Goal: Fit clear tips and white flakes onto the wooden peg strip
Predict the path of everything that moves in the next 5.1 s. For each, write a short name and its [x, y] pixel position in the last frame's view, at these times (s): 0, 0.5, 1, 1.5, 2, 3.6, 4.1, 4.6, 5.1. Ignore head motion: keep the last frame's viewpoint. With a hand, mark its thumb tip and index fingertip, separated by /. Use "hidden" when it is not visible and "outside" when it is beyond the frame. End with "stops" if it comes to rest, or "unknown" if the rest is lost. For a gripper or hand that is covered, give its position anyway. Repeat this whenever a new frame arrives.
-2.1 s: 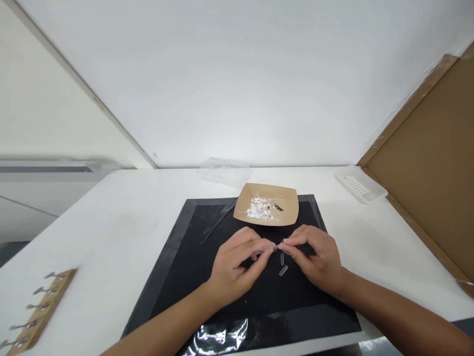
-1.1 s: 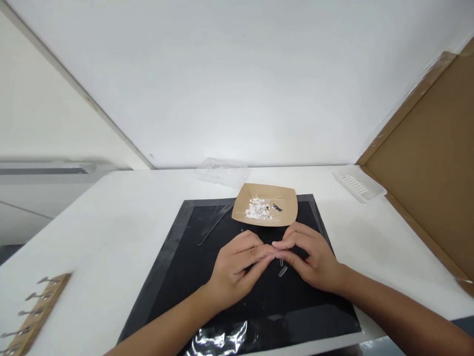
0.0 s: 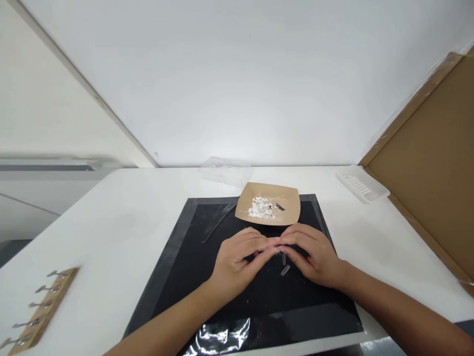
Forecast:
wooden strip with five metal pegs: [51, 310] [51, 310] [51, 310] [51, 310] [51, 310] [38, 317] [198, 247] [289, 257] [270, 256]
left hand: [276, 249]/[281, 244] [278, 250]/[281, 246] [278, 252]/[282, 253] [280, 256]/[284, 257] [277, 249]/[282, 246] [50, 320]/[32, 339] [182, 269]/[179, 262] [273, 261]/[274, 254] [261, 264]/[261, 259]
right hand: [284, 249]/[276, 246] [288, 248]/[280, 250] [284, 255]/[276, 244] [283, 263]/[282, 252] [284, 241]/[290, 247] [328, 198]/[334, 200] [343, 198]/[344, 190] [305, 235]/[298, 235] [286, 244]/[283, 245]

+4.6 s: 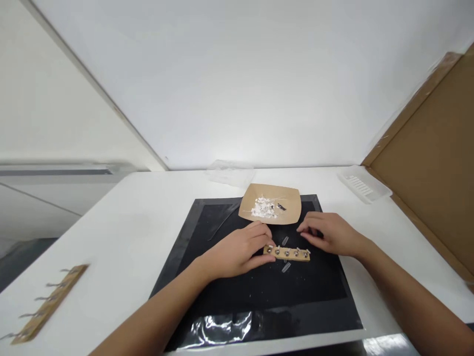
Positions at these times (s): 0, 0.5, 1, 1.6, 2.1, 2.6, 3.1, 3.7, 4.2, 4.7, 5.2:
wooden strip with five metal pegs: [287, 253] [270, 253] [271, 261] [273, 258] [273, 259] [273, 258] [273, 260] [273, 259] [267, 250] stops
left hand: [273, 258]/[274, 251] [262, 261]/[262, 256] [262, 271]/[263, 260] [264, 260]/[268, 260] [265, 258]/[266, 260] [264, 258]/[265, 261] [264, 270]/[264, 259] [262, 270]/[263, 255] [256, 254]/[261, 248] [260, 259]/[263, 243] [267, 251]/[274, 249]
right hand: [305, 234]/[298, 234] [286, 242]/[284, 244] [295, 235]/[292, 239] [295, 239]/[291, 240] [295, 240]/[290, 240] [295, 240]/[286, 238] [296, 240]/[287, 239] [296, 240]/[288, 239] [297, 237]/[293, 237] [293, 250]/[280, 252] [292, 250]/[280, 252]

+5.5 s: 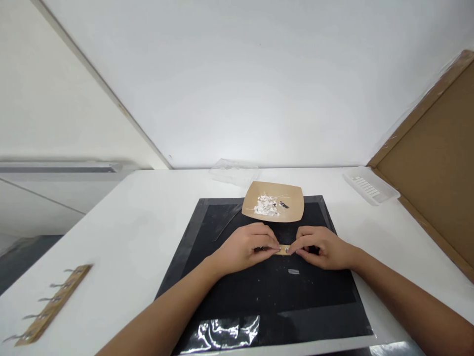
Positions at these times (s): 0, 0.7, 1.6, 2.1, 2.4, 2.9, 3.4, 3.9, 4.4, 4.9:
brown paper tray of white flakes: [273, 202] [273, 202] [273, 202] [273, 202] [273, 202] [273, 202] [273, 202] [274, 218] stops
black nail file: [227, 222] [227, 222] [227, 222] [227, 222] [229, 219] [231, 215] [227, 210] [239, 192] [281, 213] [272, 215]
clear nail tip: hidden hidden hidden hidden hidden hidden hidden hidden [300, 219] [288, 205]
left hand: [277, 251]/[281, 251] [277, 249]/[279, 250] [266, 250]/[266, 246] [269, 246]/[267, 242] [265, 233]/[255, 227] [230, 221]/[220, 229] [224, 215]/[220, 221] [234, 199]/[231, 195] [268, 220]/[270, 229] [268, 221]/[272, 222]
right hand: [300, 251]/[289, 255] [299, 250]/[290, 253] [297, 243]/[296, 241] [300, 238]/[302, 240] [306, 235]/[306, 239] [305, 235]/[309, 241] [291, 227]/[293, 231] [301, 241]/[300, 246] [304, 217]/[305, 224] [295, 204]/[297, 215]

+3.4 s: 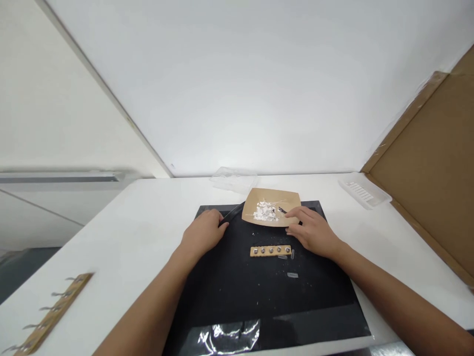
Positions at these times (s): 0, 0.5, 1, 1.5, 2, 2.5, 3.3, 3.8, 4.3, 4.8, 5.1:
brown paper tray of white flakes: [272, 208] [273, 223] stops
black nail file: [228, 217] [240, 198] [279, 217] [272, 218] [273, 216] [274, 216] [274, 216] [273, 217] [273, 217] stops
clear nail tip: hidden hidden [297, 223] [286, 210] [284, 210] [278, 217] [276, 219] [278, 216] [278, 215] [282, 210] [282, 211]
left hand: [225, 222]/[220, 228] [235, 205]/[232, 202] [267, 224]/[269, 234] [267, 225]/[272, 226] [267, 223]/[269, 225] [268, 224]/[270, 230] [267, 225]/[270, 232] [268, 227]/[269, 234] [269, 226]/[269, 236] [268, 226]/[270, 232] [267, 225]/[270, 230]
right hand: [289, 231]/[291, 235] [300, 244]/[298, 250] [301, 221]/[302, 227] [293, 208]/[294, 219] [287, 211]/[289, 221] [283, 213]/[287, 225] [281, 214]/[286, 225] [283, 212]/[287, 223] stops

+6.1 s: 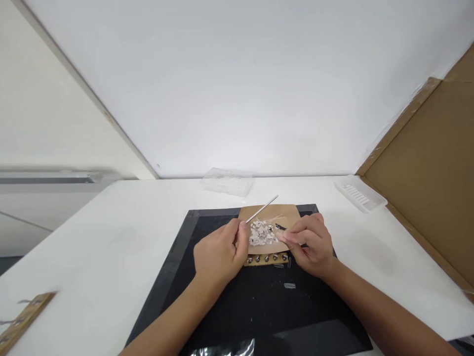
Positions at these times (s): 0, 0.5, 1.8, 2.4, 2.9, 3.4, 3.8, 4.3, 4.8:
black nail file: [250, 220] [218, 218] [210, 226] stops
clear nail tip: [280, 236] [272, 248] [266, 256] [260, 256] [261, 249] [249, 262] [249, 258] stops
left hand: [240, 225]/[240, 235] [208, 220]/[199, 230] [268, 260]/[262, 259] [265, 255]/[259, 257] [265, 252]/[260, 251] [249, 267]/[248, 266] [251, 261]/[246, 262] [250, 267]/[253, 261] [247, 261]/[250, 264]
right hand: [283, 234]/[289, 241] [278, 245]/[277, 253] [273, 254]/[283, 272] [264, 259]/[269, 257] [264, 255]/[264, 246] [266, 254]/[267, 243] [267, 251]/[269, 241] [264, 261]/[267, 252] [265, 259]/[267, 252]

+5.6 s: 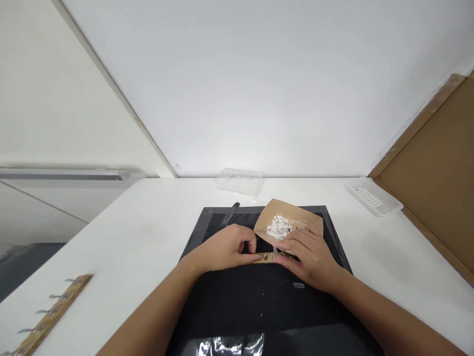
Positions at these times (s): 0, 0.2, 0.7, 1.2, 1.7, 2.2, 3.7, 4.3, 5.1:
wooden strip with five metal pegs: [273, 258] [273, 258] [273, 258] [273, 259] [272, 258] [271, 258] [271, 258] [272, 257] [260, 269]
left hand: [264, 258]/[250, 257] [261, 258]/[252, 258] [261, 258]/[252, 261] [259, 267]/[250, 260] [262, 258]/[249, 261] [259, 256]/[248, 258] [252, 258]/[244, 265] [253, 260]/[244, 263] [258, 282]/[253, 270]
right hand: [276, 257]/[277, 248] [277, 257]/[278, 248] [276, 258]/[278, 249] [275, 260]/[277, 250] [273, 265]/[276, 255] [274, 264]/[275, 256] [274, 268]/[274, 259] [273, 269]/[274, 259] [261, 273]/[263, 266]

